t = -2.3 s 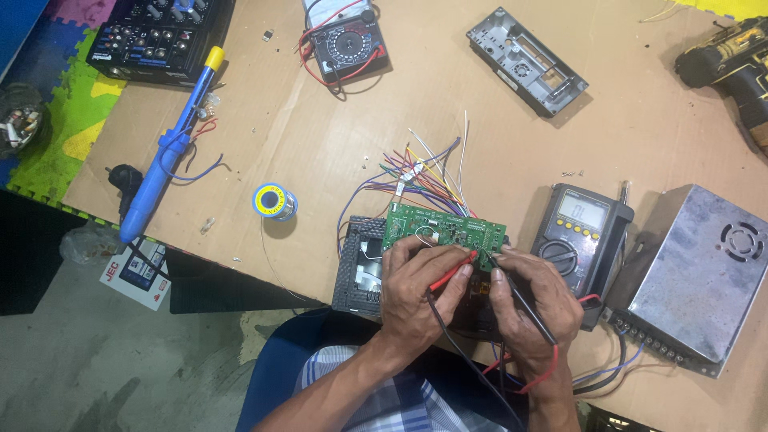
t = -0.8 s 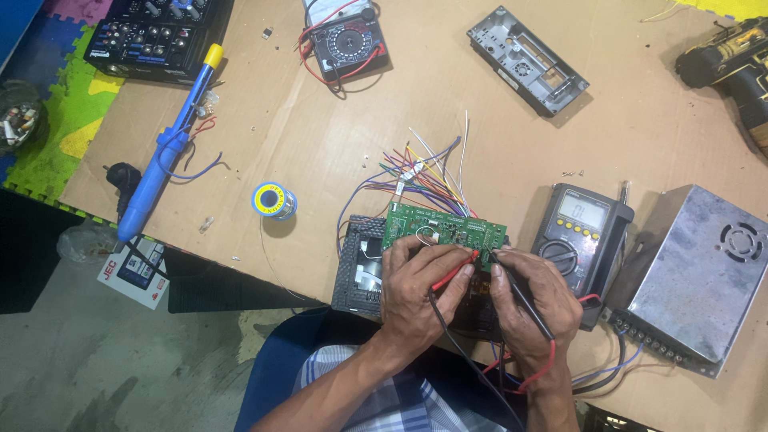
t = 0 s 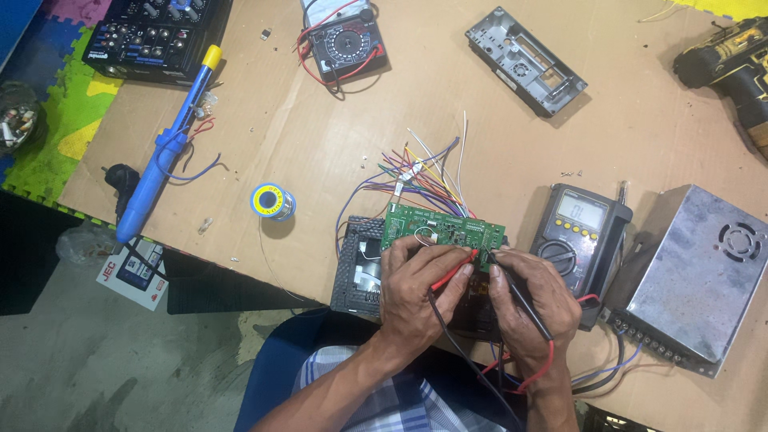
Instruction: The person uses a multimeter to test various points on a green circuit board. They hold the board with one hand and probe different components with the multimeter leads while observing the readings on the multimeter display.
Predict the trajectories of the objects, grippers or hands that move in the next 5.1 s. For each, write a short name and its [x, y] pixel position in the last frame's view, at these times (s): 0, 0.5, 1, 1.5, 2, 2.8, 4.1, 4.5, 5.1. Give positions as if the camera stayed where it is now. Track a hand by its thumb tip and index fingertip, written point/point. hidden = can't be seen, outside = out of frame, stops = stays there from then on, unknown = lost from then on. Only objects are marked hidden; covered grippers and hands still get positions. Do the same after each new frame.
right hand: [497, 265]/[498, 257] [496, 263]/[499, 257] [495, 263]/[498, 257] [495, 263]/[501, 256] [495, 262]/[501, 257] [501, 261]/[513, 249] [499, 260]/[508, 249] stops

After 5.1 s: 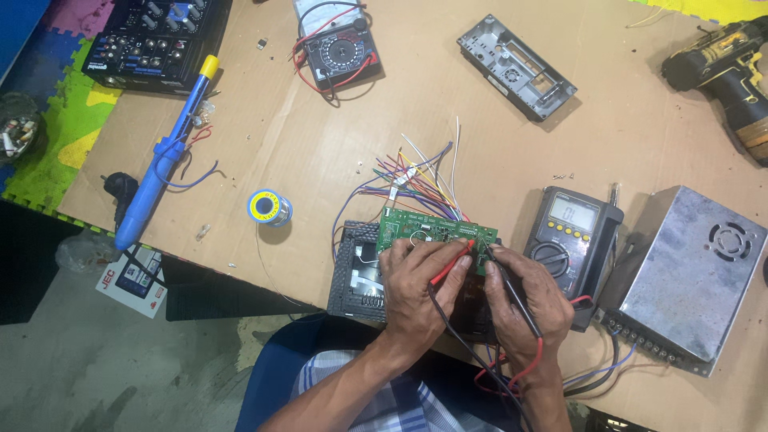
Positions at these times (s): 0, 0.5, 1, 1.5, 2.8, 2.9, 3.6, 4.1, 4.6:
red multimeter probe: [450, 264] [448, 267] [425, 276] [418, 281] [420, 282] stops
black multimeter probe: [516, 298] [515, 300] [517, 308] [487, 315] [481, 316] stops
left hand: [467, 259]/[465, 244] [465, 263]/[466, 247] [446, 272]/[445, 252] [435, 277]/[432, 261] [436, 277]/[438, 264] [436, 277]/[438, 266] [442, 274]/[442, 261] stops
right hand: [491, 262]/[499, 253] [490, 266]/[497, 257] [489, 276]/[503, 255] [469, 284]/[479, 272] [461, 284]/[466, 276] stops

